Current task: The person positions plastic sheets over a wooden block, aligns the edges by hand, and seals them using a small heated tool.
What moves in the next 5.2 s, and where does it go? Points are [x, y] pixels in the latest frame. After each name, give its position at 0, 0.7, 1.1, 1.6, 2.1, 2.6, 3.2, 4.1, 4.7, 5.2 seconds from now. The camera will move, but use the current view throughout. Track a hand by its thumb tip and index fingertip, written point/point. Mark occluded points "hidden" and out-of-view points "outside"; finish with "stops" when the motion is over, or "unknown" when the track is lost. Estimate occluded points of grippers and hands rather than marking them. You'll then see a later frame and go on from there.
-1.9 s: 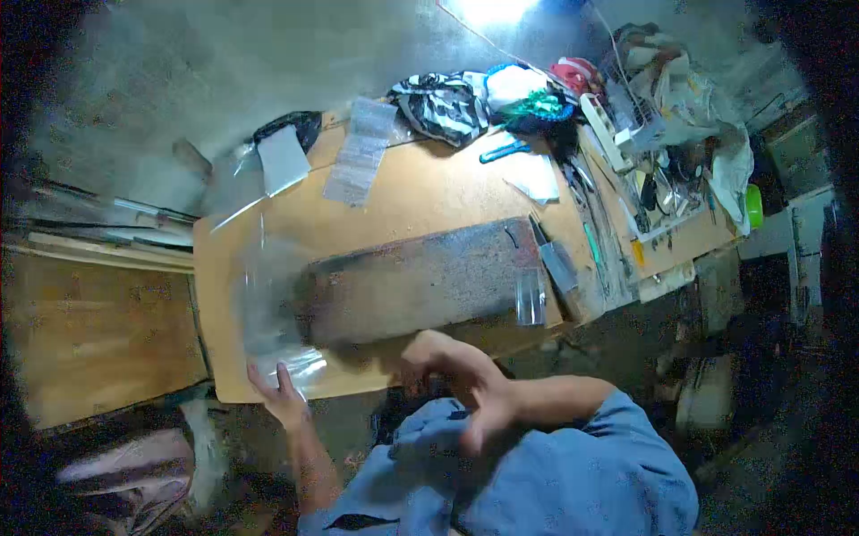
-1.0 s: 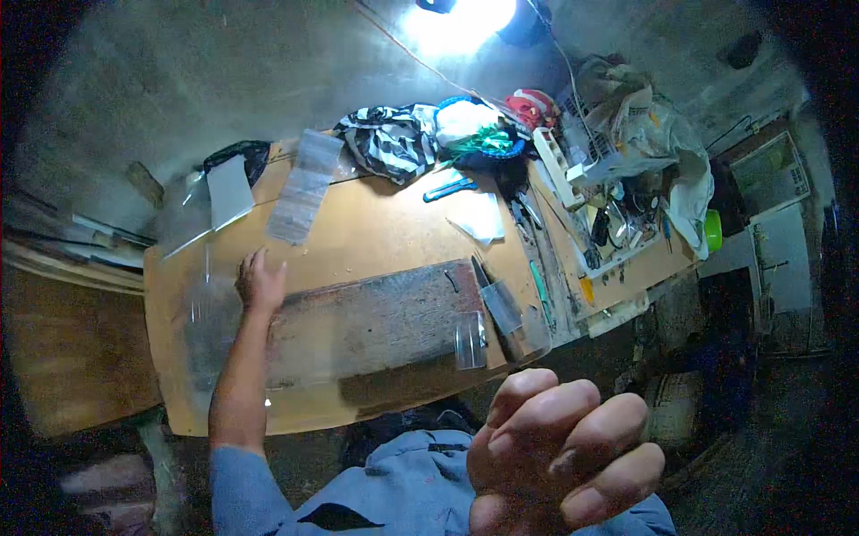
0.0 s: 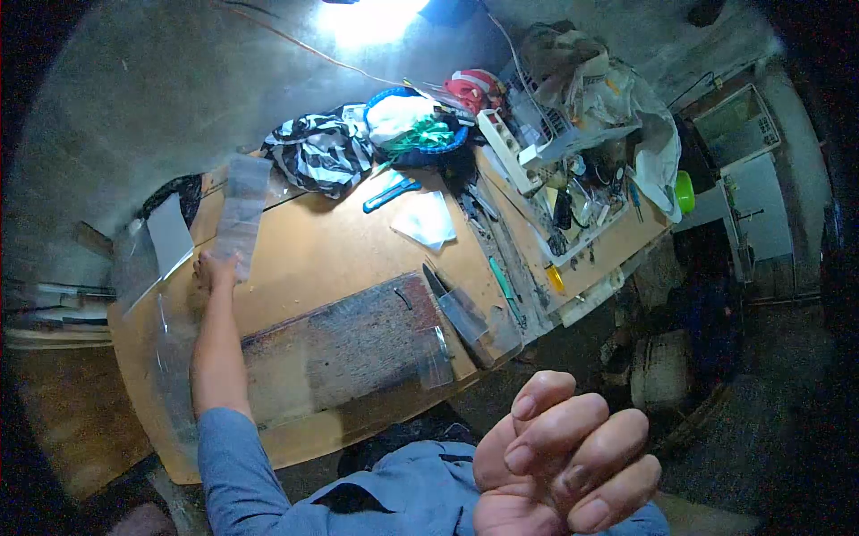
stack of folded plastic sheets: [239, 217] [245, 219] [236, 259] [276, 391] [265, 396] [203, 225] [238, 224] stops
large clear plastic sheet: hidden hidden hidden hidden hidden [172, 454] [257, 428] [272, 442] [275, 439] [266, 445]
left hand: [240, 258]/[209, 252] [225, 248]/[225, 253] [210, 281]/[210, 278] [243, 422]/[241, 411] [211, 408]/[226, 415] [163, 488]/[156, 478] [264, 469]/[253, 447] [220, 432]/[227, 435] [237, 443]/[244, 445] [237, 448]/[229, 404]
right hand: outside/[563, 530] [504, 425]/[503, 428] [391, 362]/[378, 354] [278, 384]/[274, 378] [253, 396]/[268, 400] [201, 230]/[208, 219] [287, 420]/[278, 426] [316, 443]/[316, 438] [307, 405]/[308, 409] [296, 453]/[295, 453]

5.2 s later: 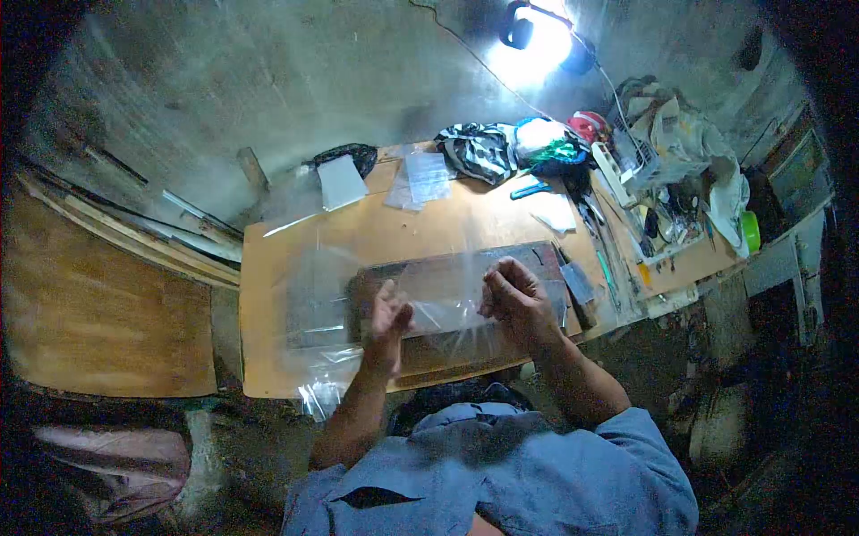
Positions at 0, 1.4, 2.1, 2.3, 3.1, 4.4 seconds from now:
large clear plastic sheet: [443, 295] [443, 314] [435, 300] [439, 300] [442, 285] [450, 279]
left hand: [405, 304]/[398, 283] [411, 307]/[427, 308] [410, 278]/[417, 283] [413, 281]/[418, 282] [440, 309]/[431, 276] [439, 330]/[429, 296]
right hand: [489, 275]/[486, 277] [480, 337]/[463, 303] [467, 262]/[455, 274] [459, 282]/[454, 282] [468, 196]/[495, 181] unknown

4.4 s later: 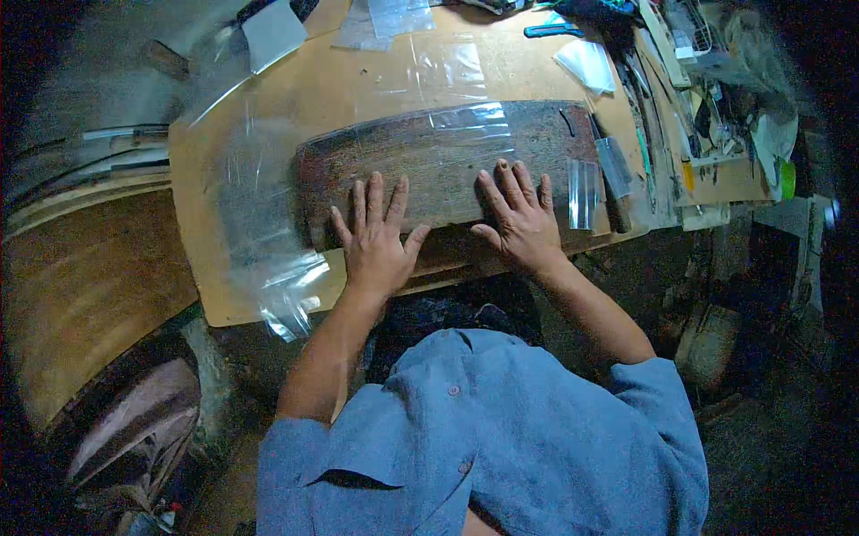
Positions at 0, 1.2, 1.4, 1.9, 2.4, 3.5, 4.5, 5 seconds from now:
stack of small clear plastic pieces: [581, 194] [592, 196] [597, 198] [591, 207] [584, 212] [560, 191] stops
small clear plastic piece: hidden hidden hidden hidden hidden [510, 258] [458, 256] [475, 230]
left hand: [421, 227]/[403, 178] [531, 270]/[534, 230] [556, 260]/[555, 225] [574, 199]/[565, 190] [569, 186]/[563, 183] [506, 253]/[506, 257] [476, 271]/[456, 231] [487, 263]/[462, 215]

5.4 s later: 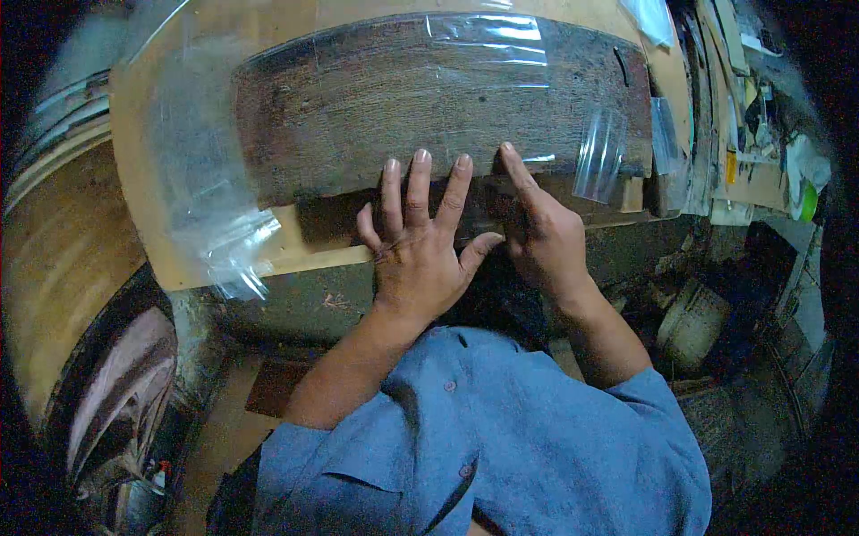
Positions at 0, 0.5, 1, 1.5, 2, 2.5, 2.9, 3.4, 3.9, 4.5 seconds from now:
small clear plastic piece: [481, 188] [483, 191] [483, 191] [483, 191] [483, 191] [483, 191] [483, 191] [483, 191] [483, 191] [462, 181]
small curved black smouldering stick: [623, 66] [623, 66] [621, 62] [619, 50] [637, 78] [472, 163] [465, 156] [545, 100] [621, 45] [622, 49]
right hand: [509, 223]/[511, 145] [641, 106]/[644, 95] [629, 71]/[637, 65] [637, 54]/[632, 41] [648, 90]/[647, 77] [506, 182]/[495, 156] [485, 171]/[479, 149] [566, 116]/[561, 98] [641, 56]/[645, 54] [455, 187]/[462, 199]

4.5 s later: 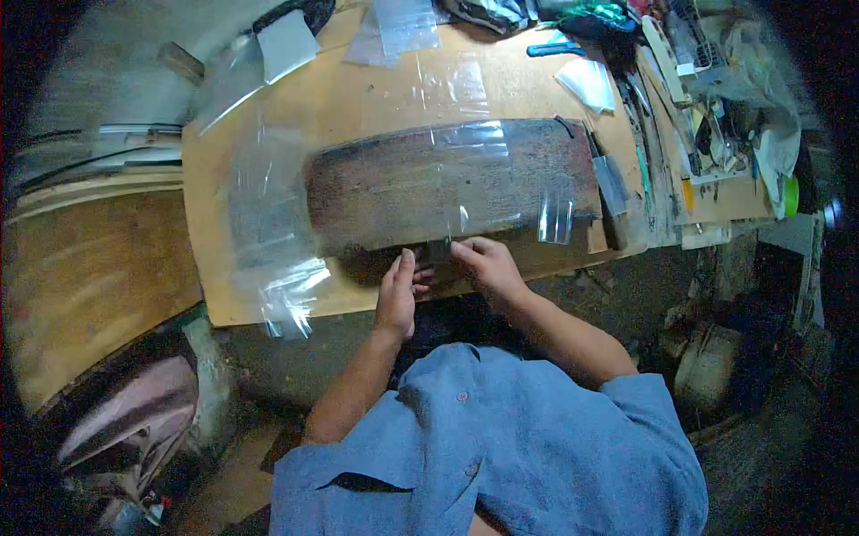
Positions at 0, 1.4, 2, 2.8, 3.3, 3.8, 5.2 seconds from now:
large clear plastic sheet: [435, 154] [412, 163] [431, 157] [441, 162] stops
stack of small clear plastic pieces: [556, 214] [556, 214] [556, 214] [556, 214] [561, 223] [570, 229] [589, 218]
left hand: [404, 251]/[420, 250] [352, 203]/[329, 162] [422, 211]/[406, 164] [450, 263]/[430, 213] [528, 255]/[525, 254] [560, 234]/[558, 242] [557, 228]/[556, 240]
right hand: [454, 241]/[460, 252] [469, 142]/[475, 147] [478, 203]/[484, 166] [583, 220]/[595, 218] [567, 234]/[567, 233] [575, 237]/[567, 240] [623, 221]/[615, 224]

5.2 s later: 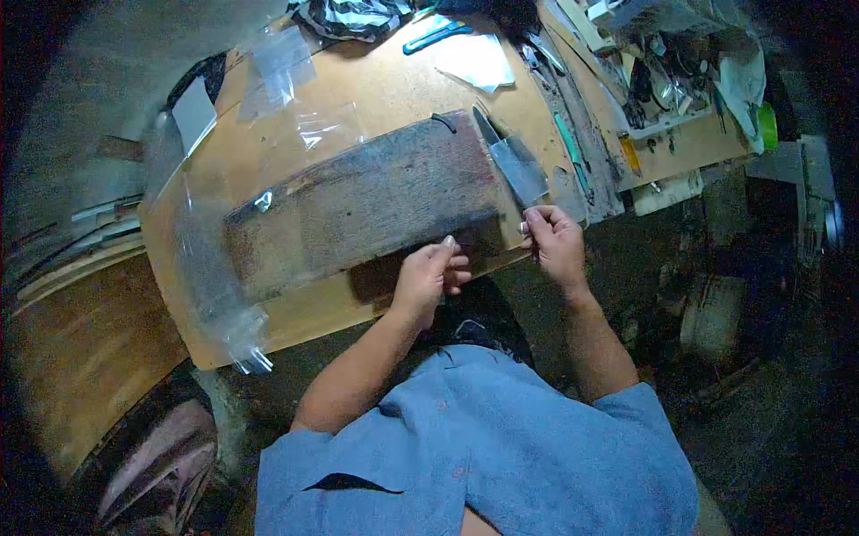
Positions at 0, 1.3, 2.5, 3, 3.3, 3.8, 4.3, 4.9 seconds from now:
stack of small clear plastic pieces: [494, 214] [432, 201] stops
small clear plastic piece: [454, 241] [354, 293] [366, 270] stops
small curved black smouldering stick: [444, 122] [444, 122] [444, 122] [444, 122] [444, 122] [441, 126] [357, 237] [344, 253]
left hand: [447, 238]/[457, 248] [307, 299]/[302, 292] unknown
right hand: [530, 210]/[525, 214] [366, 287]/[370, 292] [395, 282]/[372, 236] [397, 283]/[369, 238] [391, 279]/[370, 234] [443, 126]/[455, 118] [372, 245]/[364, 231] [358, 260]/[351, 248]

